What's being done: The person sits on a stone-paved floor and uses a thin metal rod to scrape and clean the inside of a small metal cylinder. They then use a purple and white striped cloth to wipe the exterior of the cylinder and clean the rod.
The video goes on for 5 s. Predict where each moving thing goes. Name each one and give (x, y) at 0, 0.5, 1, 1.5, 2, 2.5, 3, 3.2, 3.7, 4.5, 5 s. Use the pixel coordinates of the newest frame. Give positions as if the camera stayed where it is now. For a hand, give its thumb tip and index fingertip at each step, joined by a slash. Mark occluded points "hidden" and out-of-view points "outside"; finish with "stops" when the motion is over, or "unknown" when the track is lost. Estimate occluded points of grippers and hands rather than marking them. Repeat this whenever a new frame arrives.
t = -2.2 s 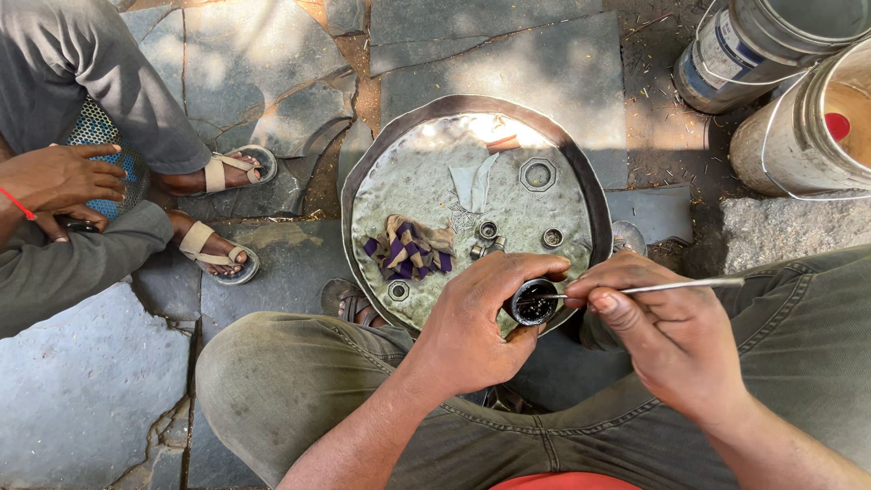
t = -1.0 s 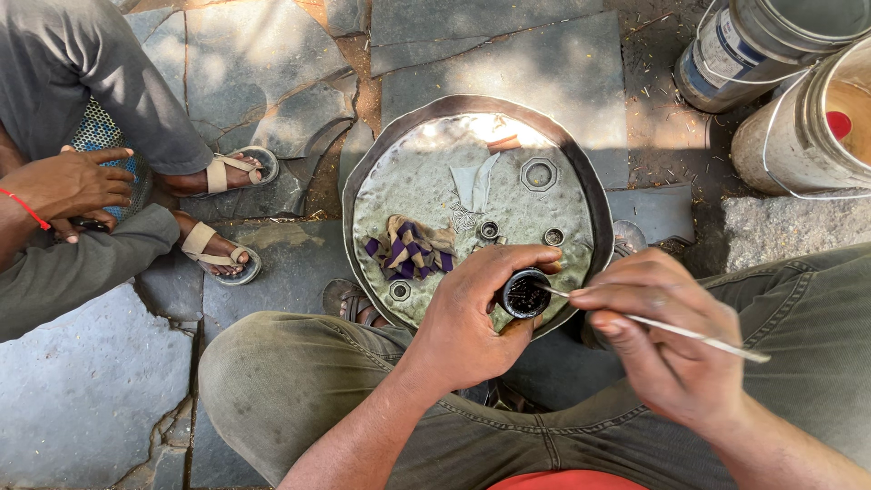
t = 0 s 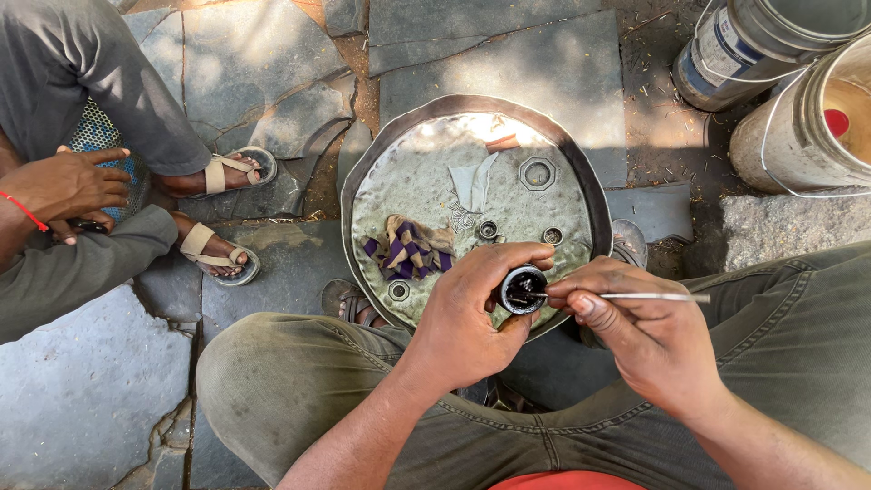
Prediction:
thin metal rod: (621, 295) (642, 331) (632, 331) (604, 341) (596, 356) (609, 337) (614, 338) (631, 334) (611, 347) (654, 326) (635, 323)
right hand: (577, 302)/(555, 294) (575, 329)/(569, 310) (570, 327)/(564, 308) (563, 322)/(549, 293) (561, 321)/(552, 297) (559, 315)/(556, 290) (558, 325)/(551, 298) (575, 323)/(570, 293) (551, 342)/(544, 302) (592, 332)/(586, 315) (581, 327)/(572, 312)

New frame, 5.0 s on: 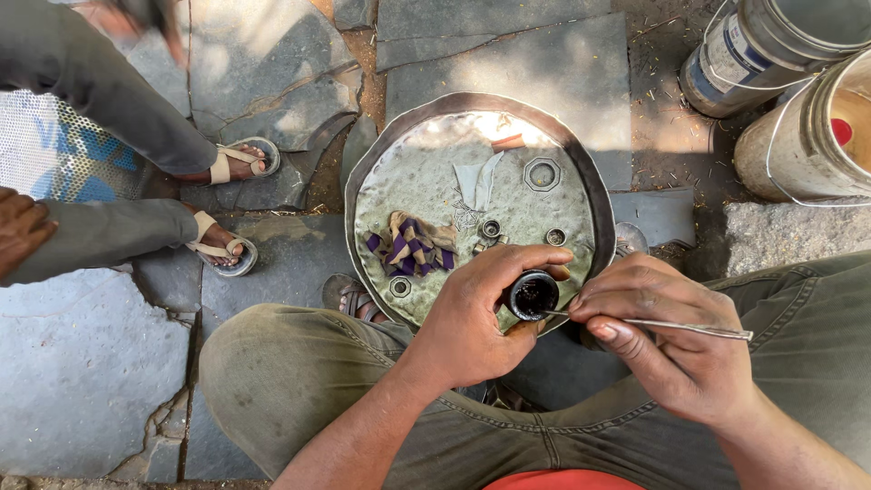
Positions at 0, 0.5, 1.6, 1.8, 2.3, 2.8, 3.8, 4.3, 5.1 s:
small dark metal cylinder: (532, 295) (526, 292) (536, 298) (528, 289) (528, 277) (527, 278) (530, 278) (533, 281) (530, 296)
thin metal rod: (646, 323) (657, 313) (621, 333) (607, 356) (594, 360) (580, 368) (624, 340) (652, 323) (625, 324)
left hand: (546, 323)/(566, 253) (539, 323)/(561, 248) (536, 319)/(567, 257) (538, 317)/(557, 246) (538, 303)/(549, 239) (545, 309)/(549, 229) (555, 306)/(544, 245) (553, 316)/(550, 243) (558, 337)/(556, 261)
right hand: (591, 325)/(582, 310) (607, 314)/(593, 298) (564, 329)/(565, 306) (557, 342)/(553, 312) (558, 335)/(546, 308) (558, 350)/(535, 319) (578, 317)/(569, 297) (590, 314)/(587, 290) (574, 327)/(570, 300)

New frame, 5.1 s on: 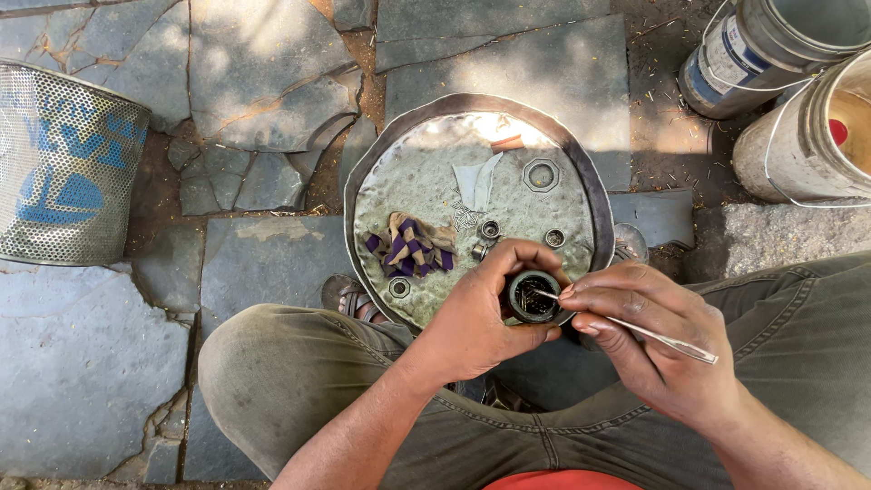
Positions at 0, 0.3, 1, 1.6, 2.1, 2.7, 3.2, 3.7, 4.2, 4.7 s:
small dark metal cylinder: (532, 297) (540, 291) (514, 236) (536, 255) (539, 256) (519, 245) (524, 250) (523, 254) (531, 256) (529, 247)
thin metal rod: (626, 324) (644, 301) (601, 236) (658, 286) (653, 245) (627, 314) (645, 302) (628, 313) (669, 278) (660, 287)
left hand: (560, 338)/(557, 263) (558, 326)/(566, 263) (552, 264)/(527, 196) (559, 265)/(547, 212) (551, 259)/(552, 215) (551, 253)/(530, 215) (561, 265)/(543, 221) (556, 276)/(545, 219) (565, 274)/(547, 215) (556, 264)/(543, 210)
right hand: (576, 327)/(573, 301) (597, 306)/(589, 281) (560, 250)/(539, 222) (601, 282)/(565, 255) (594, 263)/(571, 249) (569, 290)/(551, 277) (576, 285)/(559, 269) (575, 298)/(540, 283) (600, 271)/(578, 258) (599, 288)/(573, 270)

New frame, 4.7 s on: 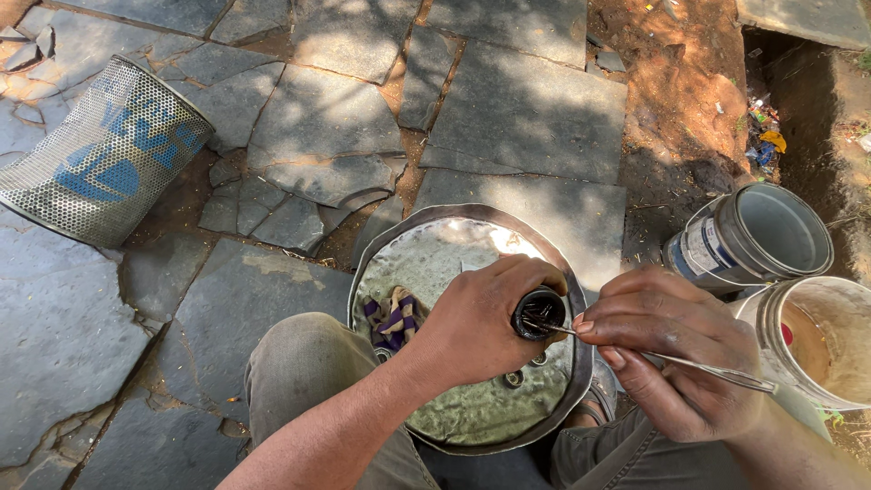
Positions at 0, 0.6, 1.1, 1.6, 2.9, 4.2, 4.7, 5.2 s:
thin metal rod: (656, 355) (628, 364) (633, 354) (659, 351) (626, 365) (610, 353) (626, 343) (645, 343)
left hand: (557, 334)/(559, 284) (554, 331)/(553, 284) (557, 324)/(552, 281) (556, 328)/(552, 281) (555, 322)/(549, 277) (560, 340)/(552, 290) (561, 341)/(550, 292) (541, 318)/(537, 277)
right hand: (604, 349)/(589, 326) (582, 351)/(564, 324) (575, 341)/(567, 314) (604, 335)/(596, 314) (582, 346)/(566, 319) (564, 341)/(554, 314) (585, 331)/(570, 306) (588, 320)/(586, 298)

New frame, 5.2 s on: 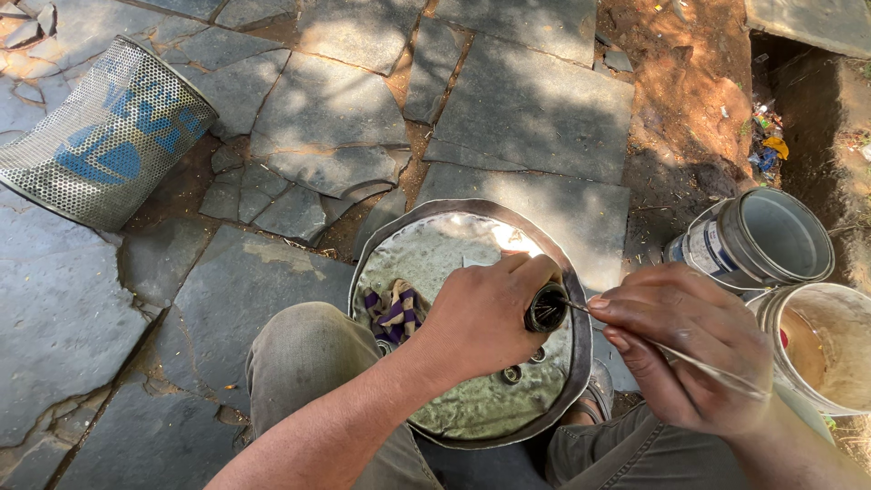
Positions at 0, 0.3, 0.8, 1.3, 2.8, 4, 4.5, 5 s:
small dark metal cylinder: (546, 309) (549, 312) (546, 304) (540, 288) (542, 289) (544, 296) (546, 300) (548, 312)
thin metal rod: (664, 348) (637, 312) (630, 270) (658, 290) (675, 324) (654, 346) (666, 350) (654, 365)
left hand: (552, 318)/(549, 276) (541, 322)/(542, 288) (561, 336)/(547, 286) (576, 334)/(557, 284) (574, 335)/(561, 282) (574, 339)/(562, 290) (577, 345)/(568, 291) (570, 364)/(577, 306)
right hand: (605, 323)/(604, 300) (592, 309)/(587, 291) (609, 281)/(590, 276) (612, 301)/(591, 283) (635, 318)/(619, 305) (607, 329)/(597, 301) (614, 330)/(605, 305) (597, 357)/(586, 326)

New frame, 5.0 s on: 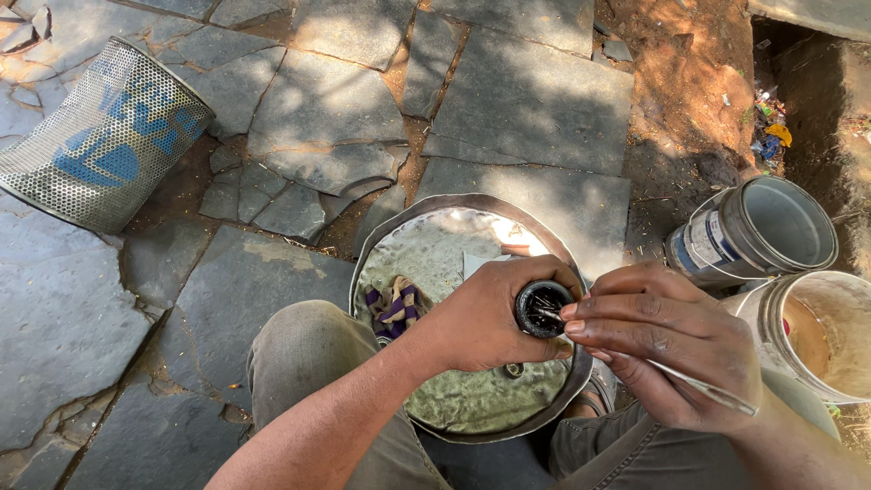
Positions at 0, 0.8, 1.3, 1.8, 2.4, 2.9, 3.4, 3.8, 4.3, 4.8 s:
small dark metal cylinder: (543, 309) (543, 309) (547, 318) (551, 325) (534, 299) (542, 304) (547, 306) (544, 303) (549, 313) (542, 290)
thin metal rod: (648, 361) (669, 353) (671, 361) (676, 361) (622, 380) (649, 375) (650, 372) (640, 367) (635, 270) (646, 286)
left hand: (565, 361)/(573, 302) (560, 351)/(566, 303) (560, 346)/(579, 303) (576, 347)/(585, 310) (562, 336)/(569, 290) (556, 339)/(566, 296) (556, 333)/(566, 296) (548, 330)/(561, 287) (544, 331)/(551, 287) (571, 339)/(565, 284)
right hand: (592, 354)/(579, 323) (611, 340)/(601, 315) (618, 357)/(601, 334) (623, 364)/(601, 340) (588, 382)/(560, 350) (610, 357)/(594, 327) (594, 351)/(582, 322) (596, 345)/(576, 318) (602, 287)/(586, 292) (607, 303)/(588, 293)

